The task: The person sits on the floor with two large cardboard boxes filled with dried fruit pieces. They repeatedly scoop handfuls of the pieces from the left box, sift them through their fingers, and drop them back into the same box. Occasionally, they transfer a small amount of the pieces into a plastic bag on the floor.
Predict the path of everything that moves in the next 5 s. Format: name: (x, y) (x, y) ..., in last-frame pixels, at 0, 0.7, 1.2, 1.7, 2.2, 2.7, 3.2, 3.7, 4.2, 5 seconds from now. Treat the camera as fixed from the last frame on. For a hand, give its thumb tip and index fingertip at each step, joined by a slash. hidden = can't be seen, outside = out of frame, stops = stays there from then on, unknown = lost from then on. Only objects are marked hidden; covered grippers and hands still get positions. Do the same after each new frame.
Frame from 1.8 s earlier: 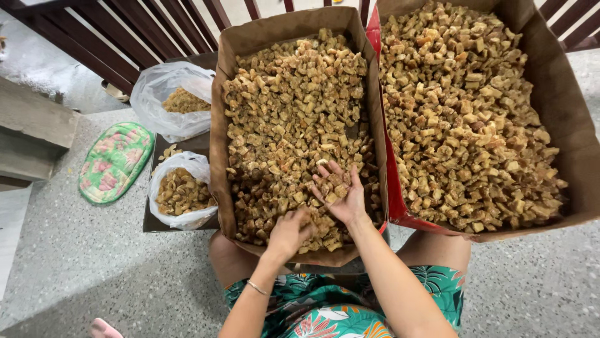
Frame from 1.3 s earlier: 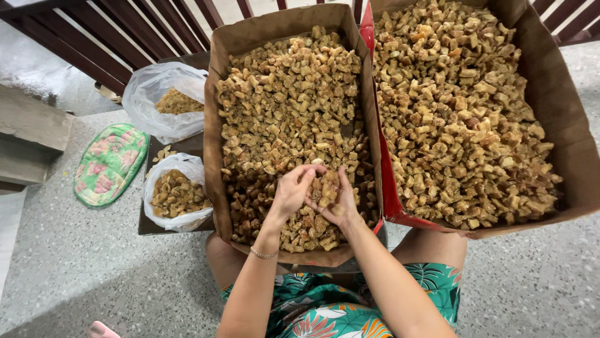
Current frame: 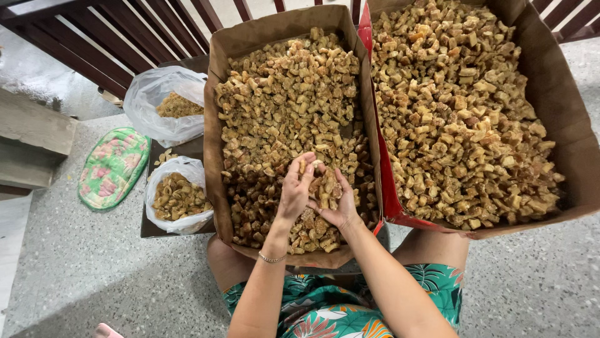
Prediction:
handful of dried fruit pieces: (325, 189) (320, 196) (321, 198) (321, 197) (325, 187) (465, 137) hidden hidden hidden hidden
left hand: (308, 165)/(314, 154) (311, 177)/(312, 174) (311, 183)/(316, 171) (305, 173)/(307, 173) (287, 186)/(289, 175) (307, 222)/(303, 213) (318, 172)/(314, 160) (278, 182)/(280, 176) (149, 203)/(137, 205) (305, 222)/(300, 198)
right hand: (338, 170)/(317, 165) (325, 176)/(313, 181) (322, 179)/(314, 178) (323, 180)/(314, 175) (338, 169)/(322, 162) (492, 115)/(478, 116) (436, 147)/(441, 137) (327, 175)/(329, 166) (319, 191)/(320, 179) (347, 173)/(349, 168)

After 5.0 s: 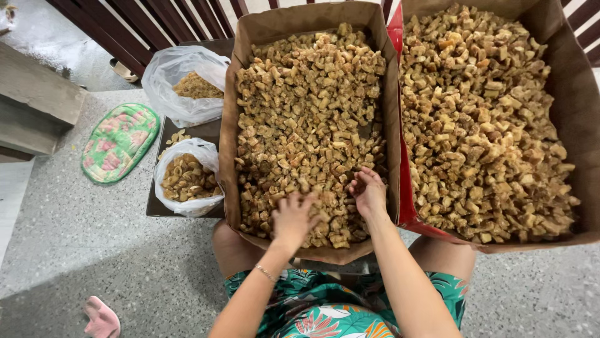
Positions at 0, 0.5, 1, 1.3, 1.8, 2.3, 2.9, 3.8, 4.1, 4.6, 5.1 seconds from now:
handful of dried fruit pieces: hidden (333, 189) (341, 186) (337, 186) (341, 186) (354, 185) (353, 184) stops
left hand: (317, 217)/(314, 194) (334, 191)/(334, 173) (331, 161)/(339, 156) (323, 158)/(329, 152) (311, 169)/(315, 160) (311, 157)/(310, 149) (320, 151)/(319, 152) (164, 146)/(161, 147) (194, 131)/(196, 128) (318, 198)/(305, 177) (311, 197)/(310, 187)
right hand: (362, 174)/(364, 169) (354, 166)/(332, 165) (360, 167)/(333, 164) (361, 167)/(332, 165) (363, 167)/(339, 166) (376, 171)/(356, 171) (371, 169)/(355, 169) (365, 172)/(345, 171) (369, 173)/(344, 170) (376, 173)/(352, 170) (371, 172)/(347, 165)

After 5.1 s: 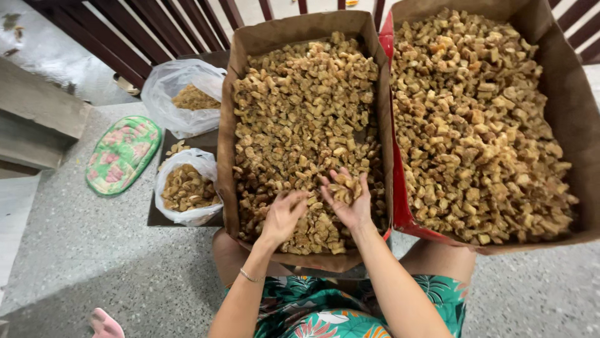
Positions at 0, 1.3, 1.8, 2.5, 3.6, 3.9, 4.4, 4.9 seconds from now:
pale dried fruit piece: hidden hidden hidden hidden hidden (288, 193) (160, 152) hidden
left hand: (307, 199)/(306, 191) (324, 167)/(331, 160) (318, 175)/(321, 169) (325, 172)/(325, 163) (298, 198)/(297, 196) (291, 191)/(289, 191) (160, 153)/(154, 154) (156, 145)/(156, 141)
right hand: (365, 174)/(342, 168) (358, 171)/(331, 167) (353, 172)/(328, 169) (352, 174)/(331, 168) (465, 126)/(474, 119) (372, 155)/(368, 152) (349, 171)/(348, 168) (351, 170)/(348, 169)

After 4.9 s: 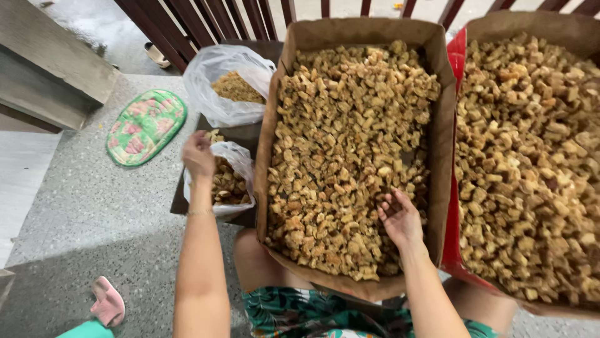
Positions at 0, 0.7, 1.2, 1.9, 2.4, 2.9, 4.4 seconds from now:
handful of dried fruit pieces: hidden hidden (371, 219) (381, 217) (375, 218) (378, 220) (392, 215)
left hand: (202, 135)/(202, 131) (329, 241)/(327, 222) (373, 205)/(377, 190) (372, 201)/(377, 200) (374, 198)/(379, 194) (390, 196)/(397, 191) (387, 216)/(399, 206)
right hand: (400, 194)/(396, 191) (399, 197)/(395, 195) (405, 196)/(380, 187) (419, 197)/(377, 187) (407, 198)/(370, 192) (409, 197)/(377, 196) (420, 194)/(388, 183)

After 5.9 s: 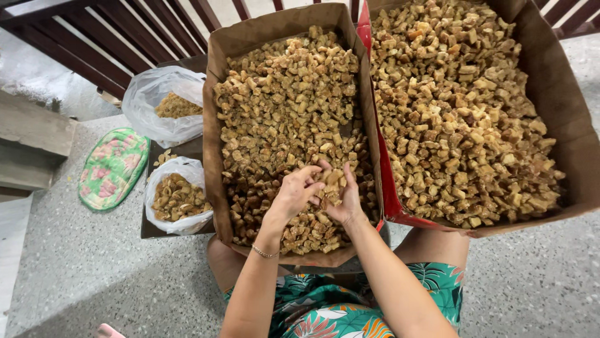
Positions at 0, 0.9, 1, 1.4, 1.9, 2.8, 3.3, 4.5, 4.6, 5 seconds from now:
handful of dried fruit pieces: (330, 185) (401, 137) (435, 103) hidden hidden hidden hidden hidden hidden hidden
left hand: (323, 182)/(323, 168) (312, 251)/(293, 214) (312, 249)/(294, 213) (313, 253)/(297, 218) (305, 174)/(309, 170) (305, 177)/(308, 172) (297, 177)/(297, 178) (272, 195)/(274, 187) (301, 198)/(300, 185) (304, 187)/(308, 181)
right hand: (349, 163)/(320, 161) (435, 120)/(408, 117) (490, 82)/(445, 94) (423, 101)/(412, 113) (340, 165)/(323, 162) (347, 163)/(319, 159) (343, 164)/(317, 162) (343, 165)/(317, 159) (343, 163)/(312, 159) (346, 168)/(318, 160)

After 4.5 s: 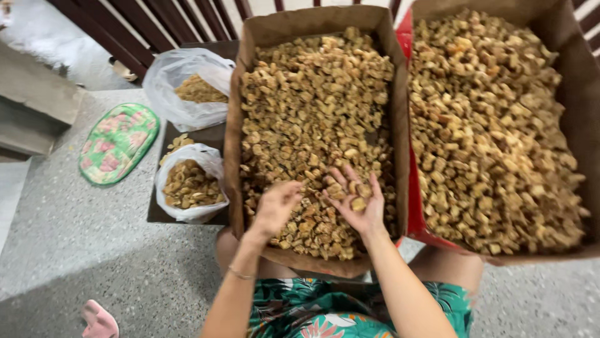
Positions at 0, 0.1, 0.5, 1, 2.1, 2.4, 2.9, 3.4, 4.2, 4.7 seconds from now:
handful of dried fruit pieces: (350, 192) (348, 194) (357, 197) (362, 191) (356, 195) (357, 195) (354, 198) (360, 194) (364, 190) (359, 198)
left hand: (298, 196)/(300, 188) (328, 203)/(328, 190) (330, 192)/(335, 187) (331, 200)/(331, 189) (346, 190)/(359, 175) (357, 182)/(364, 176) (341, 177)/(349, 169) (321, 189)/(324, 176) (298, 202)/(301, 194) (346, 193)/(360, 181)
right hand: (372, 175)/(346, 166) (373, 173)/(342, 165) (375, 179)/(347, 166) (377, 178)/(364, 162) (378, 174)/(350, 169) (378, 176)/(345, 172) (379, 178)/(349, 168) (384, 178)/(359, 167) (384, 176)/(368, 167) (378, 177)/(351, 167)

